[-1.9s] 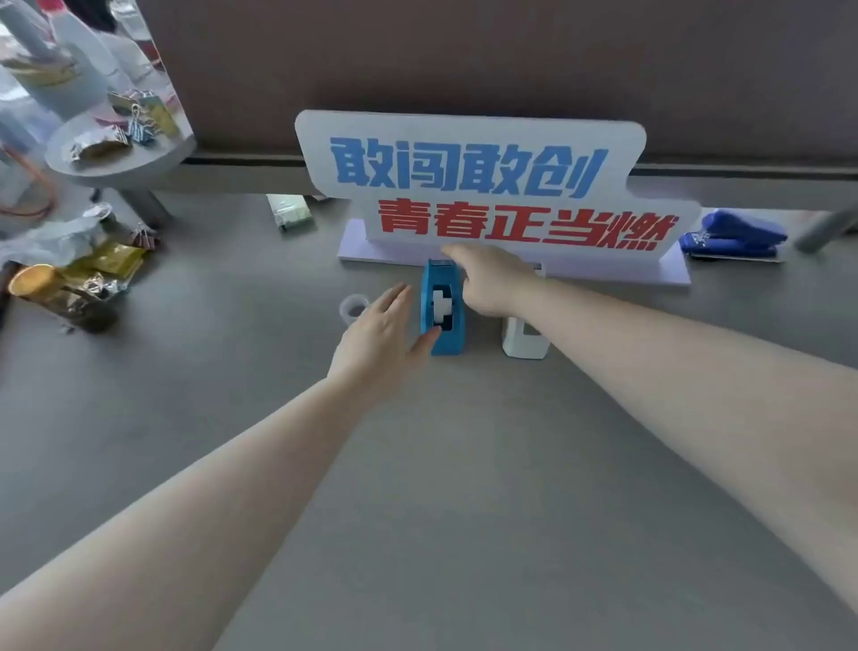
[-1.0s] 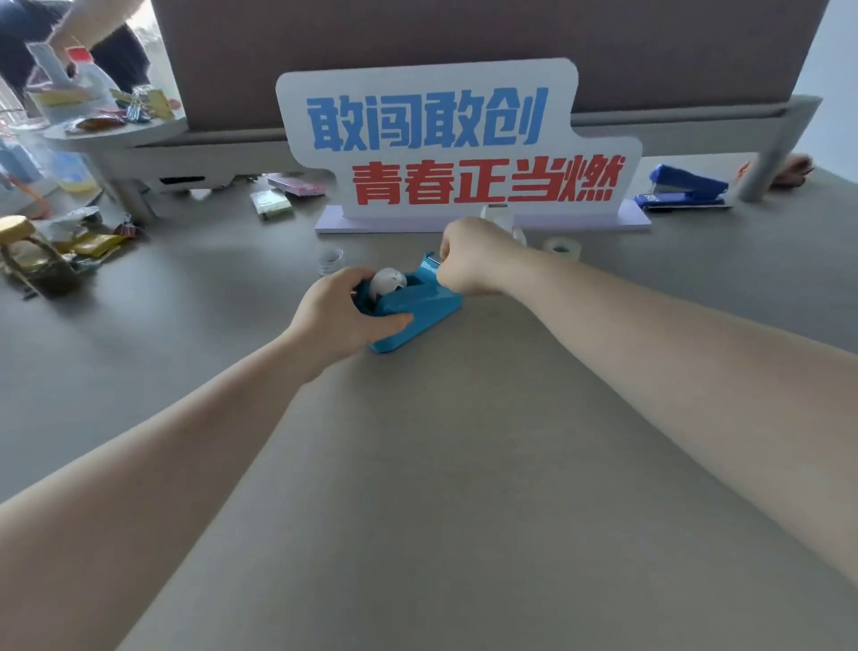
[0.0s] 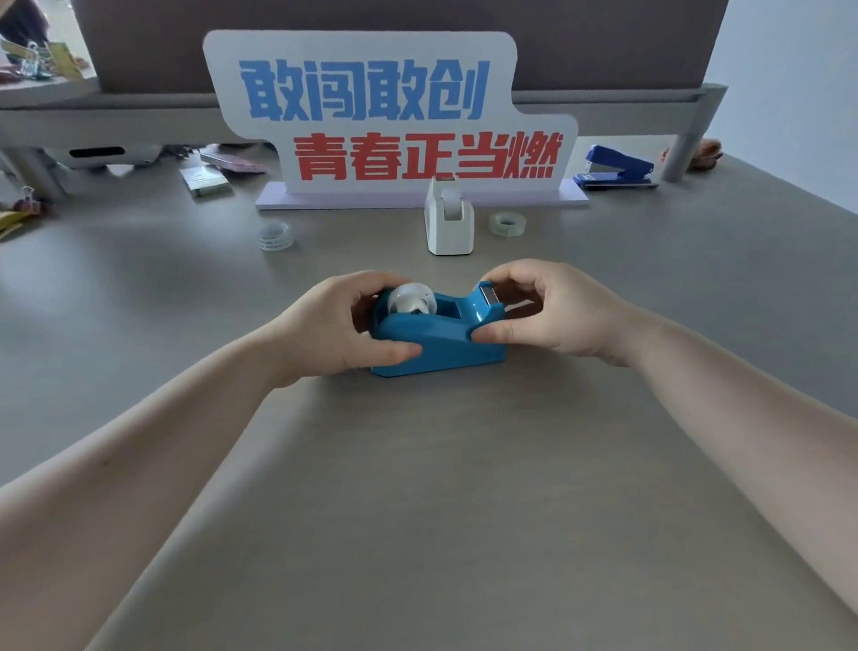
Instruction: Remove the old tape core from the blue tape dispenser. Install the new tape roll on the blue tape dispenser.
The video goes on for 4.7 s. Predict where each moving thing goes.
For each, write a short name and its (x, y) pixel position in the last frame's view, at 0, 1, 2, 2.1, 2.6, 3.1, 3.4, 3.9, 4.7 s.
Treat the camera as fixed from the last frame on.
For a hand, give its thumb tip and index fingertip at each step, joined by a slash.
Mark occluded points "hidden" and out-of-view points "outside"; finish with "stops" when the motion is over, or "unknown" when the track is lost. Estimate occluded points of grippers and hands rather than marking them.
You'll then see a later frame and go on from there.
small white square spindle: (414, 306) (416, 287) (427, 325) (425, 323) (406, 322) (386, 304) (364, 286) (348, 288) (417, 274)
white empty tape core: (412, 299) (416, 274) (386, 347) (361, 355) (313, 376) stops
clear tape roll with printed core: (275, 236) (275, 236) (275, 236) (275, 236) (275, 236) (275, 236) (275, 236) (294, 238) (400, 264)
left hand: (418, 349)/(429, 293) (416, 257)/(419, 253) (392, 326)/(372, 340) (374, 354)/(349, 367) (326, 381)/(320, 391) (285, 252)/(272, 225) (286, 242)/(278, 223) (301, 230)/(299, 236) (398, 264)/(406, 268)
right hand: (472, 337)/(467, 295) (456, 290)/(466, 246) (433, 337)/(431, 315) (430, 335)/(428, 313) (417, 334)/(410, 307) (397, 318)/(392, 296) (376, 304)/(374, 279) (362, 305)/(358, 281) (424, 288)/(429, 262)

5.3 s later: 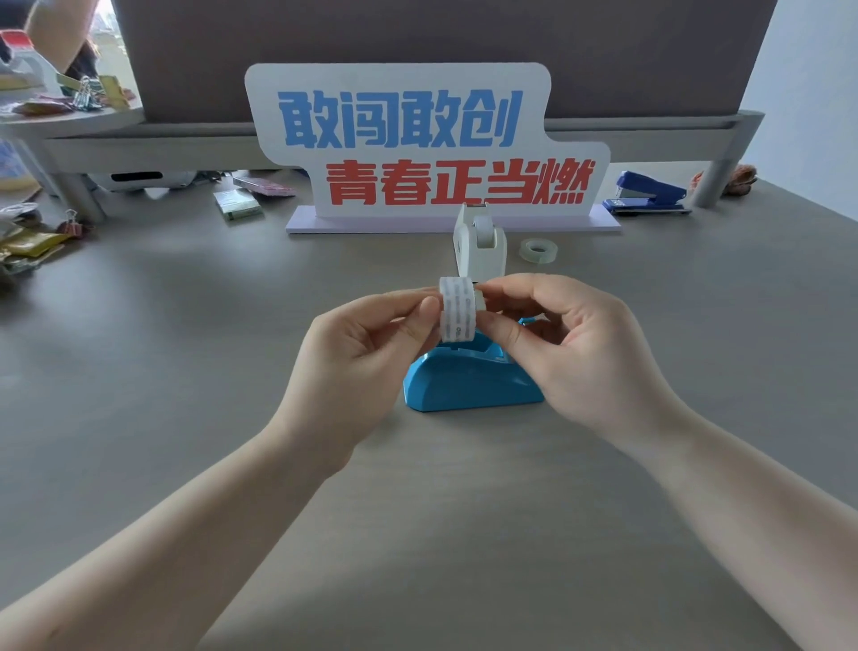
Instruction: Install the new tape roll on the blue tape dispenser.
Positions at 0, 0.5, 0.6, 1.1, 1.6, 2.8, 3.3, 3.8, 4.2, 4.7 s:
small white square spindle: (476, 305) (472, 308) (471, 309) (467, 312) (455, 309) (457, 333) (454, 336) stops
clear tape roll with printed core: (457, 309) (461, 323) (464, 323) (476, 304) (463, 295) (460, 317) (459, 319) (449, 319) (445, 321) (439, 320)
left hand: (435, 305)/(455, 297) (450, 333)/(457, 320) (454, 333)/(441, 326) (481, 317)/(479, 283) (459, 315)/(457, 283) (464, 336)/(447, 317) (469, 331)/(459, 308) (450, 335)/(445, 312) stops
right hand: (476, 317)/(467, 288) (479, 316)/(445, 310) (459, 339)/(442, 304) (478, 318)/(454, 287) (493, 295)/(482, 270) (488, 303)/(473, 302) (462, 331)/(449, 318) (481, 322)/(463, 327) (477, 307)/(461, 327) (464, 294)/(480, 323)

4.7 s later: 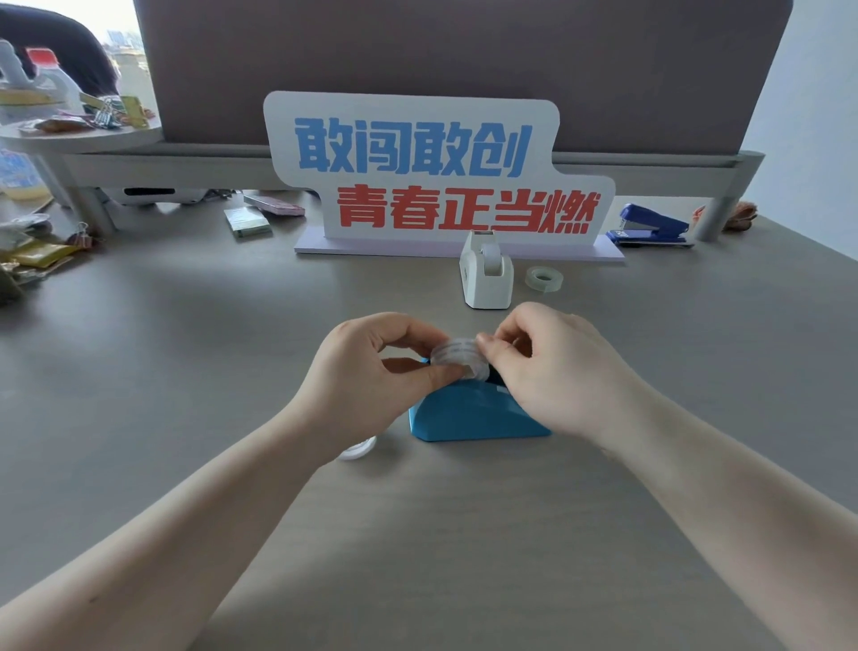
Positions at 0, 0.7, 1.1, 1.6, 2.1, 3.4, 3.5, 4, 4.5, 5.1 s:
small white square spindle: (464, 370) (456, 354) hidden hidden hidden hidden hidden hidden hidden (468, 376)
clear tape roll with printed core: (460, 361) (454, 345) (454, 339) (447, 333) (449, 335) (448, 346) (450, 344) (460, 359) (463, 361) (465, 366)
left hand: (465, 369)/(458, 348) (451, 352)/(440, 331) (453, 351)/(442, 323) (438, 339)/(433, 315) (433, 339)/(430, 320) (440, 356)/(435, 331) (445, 356)/(438, 328) (461, 360)/(472, 325) (456, 361)/(477, 333) (476, 394)/(491, 351)
right hand: (475, 325)/(489, 354) (486, 314)/(493, 355) (471, 307)/(453, 333) (483, 326)/(465, 341) (467, 337)/(469, 339) (474, 336)/(478, 341) (480, 334)/(489, 332) (517, 328)/(548, 319) (542, 332)/(575, 327) (558, 345)/(598, 337)

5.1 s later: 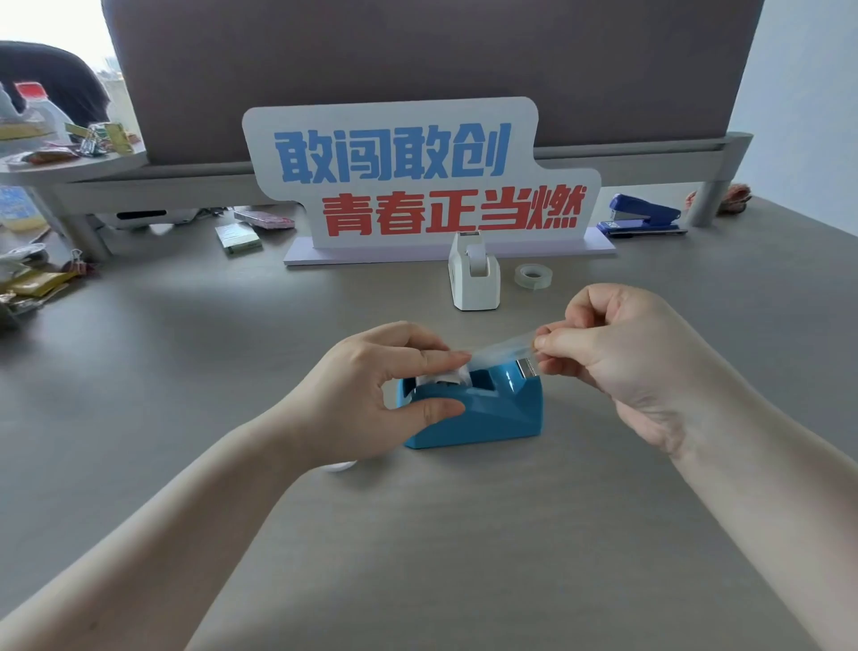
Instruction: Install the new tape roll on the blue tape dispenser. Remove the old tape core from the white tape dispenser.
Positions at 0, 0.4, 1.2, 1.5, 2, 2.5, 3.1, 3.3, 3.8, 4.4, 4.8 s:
blue tape dispenser: (473, 408) (473, 408) (473, 408) (473, 408) (468, 400) (430, 372) (394, 303) (391, 287) (386, 273) stops
white empty tape core: (339, 464) (339, 464) (339, 464) (339, 464) (339, 464) (315, 385) (326, 313) (325, 299) (327, 286) stops
clear tape roll with printed core: (445, 372) (449, 373) (450, 373) (449, 374) (445, 368) (412, 336) (392, 273) (390, 261) (390, 249) stops
left hand: (456, 400)/(472, 355) (457, 406)/(471, 353) (456, 406)/(469, 352) (457, 407)/(471, 349) (389, 469)/(380, 385) (351, 382)/(316, 381) (350, 310)/(325, 316) (349, 298)/(320, 314) (350, 285)/(322, 299) (355, 284)/(331, 287) (388, 257)/(383, 249)
right hand: (540, 344)/(575, 335) (585, 347)/(627, 325) (545, 391)/(559, 384) (540, 400)/(541, 374) (499, 431)/(488, 370) (419, 395)/(466, 366) (374, 307)/(420, 292) (369, 291)/(412, 273) (364, 276)/(407, 255) (361, 258)/(410, 246) (515, 272)/(528, 282)

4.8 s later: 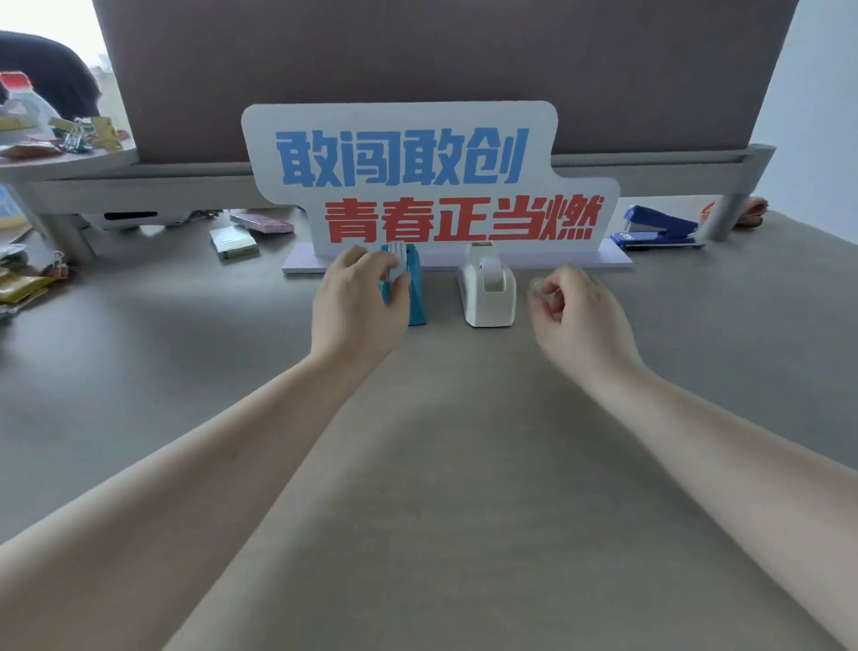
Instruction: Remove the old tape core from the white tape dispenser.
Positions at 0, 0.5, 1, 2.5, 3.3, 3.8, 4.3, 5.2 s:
white tape dispenser: (487, 287) (494, 282) (502, 316) (503, 427) stops
small white square spindle: hidden hidden hidden hidden (491, 392) (509, 415) (500, 424) (484, 440)
pale lavender empty tape core: (491, 271) (492, 268) (484, 301) (490, 388) (489, 380) (513, 404) (516, 397) (536, 515)
left hand: (399, 270)/(392, 261) (527, 294)/(475, 274) (512, 333)/(487, 299) (501, 383)/(494, 368) (491, 366)/(488, 361) (505, 393)/(510, 380) (510, 404)/(520, 374) (493, 452)/(490, 418)
right hand: (536, 289)/(549, 300) (570, 306)/(575, 301) (548, 327)/(551, 275) (531, 434)/(533, 378) (530, 408)/(530, 335) (518, 425)/(515, 395) (511, 422)/(508, 402) (535, 547)/(535, 520)

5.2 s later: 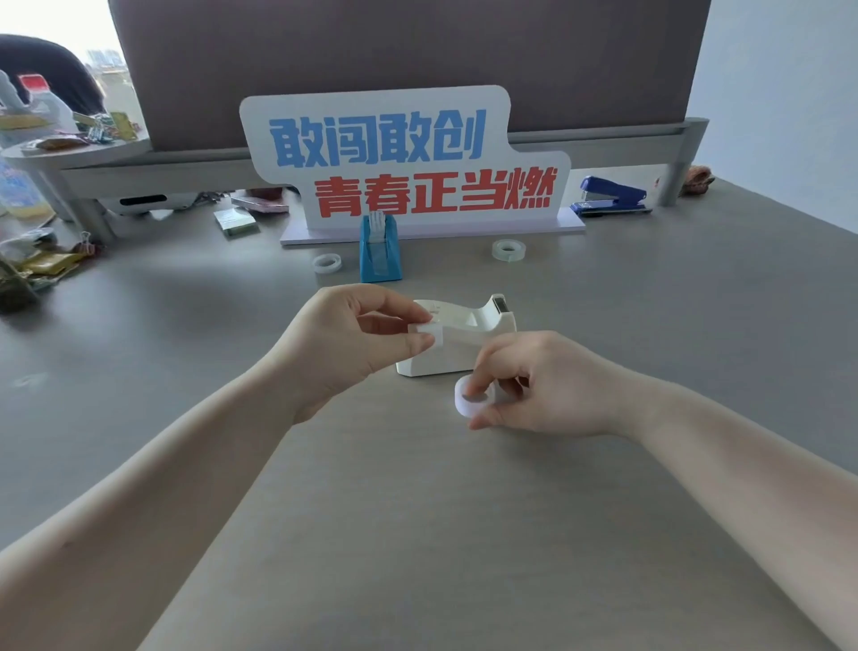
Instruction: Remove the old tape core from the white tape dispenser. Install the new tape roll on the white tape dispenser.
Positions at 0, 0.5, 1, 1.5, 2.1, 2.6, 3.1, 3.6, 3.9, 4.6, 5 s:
small white square spindle: (428, 334) (425, 296) (427, 278) (430, 277) (441, 253) (439, 257) (442, 269) (443, 256) (443, 265) (445, 264) (454, 267)
yellowish clear tape roll: (508, 250) (508, 250) (508, 250) (495, 232) (460, 251) (451, 253) (447, 255) (451, 255) (450, 261) (454, 258) (462, 261)
left hand: (434, 341)/(433, 319) (425, 297)/(430, 279) (424, 277)/(430, 260) (429, 276)/(429, 260) (444, 260)/(436, 241) (447, 266)/(442, 244) (445, 277)/(443, 245) (444, 260)/(436, 226) (446, 270)/(443, 253) (445, 273)/(453, 248) (459, 281)/(456, 251)
right hand: (470, 414)/(472, 401) (528, 264)/(535, 265) (482, 258)/(506, 233) (486, 227)/(497, 228) (464, 250)/(452, 246) (457, 261)/(435, 251) (456, 265)/(428, 258) (453, 266)/(432, 273) (447, 269)/(446, 287) (440, 259)/(447, 285) (441, 271)/(448, 287)

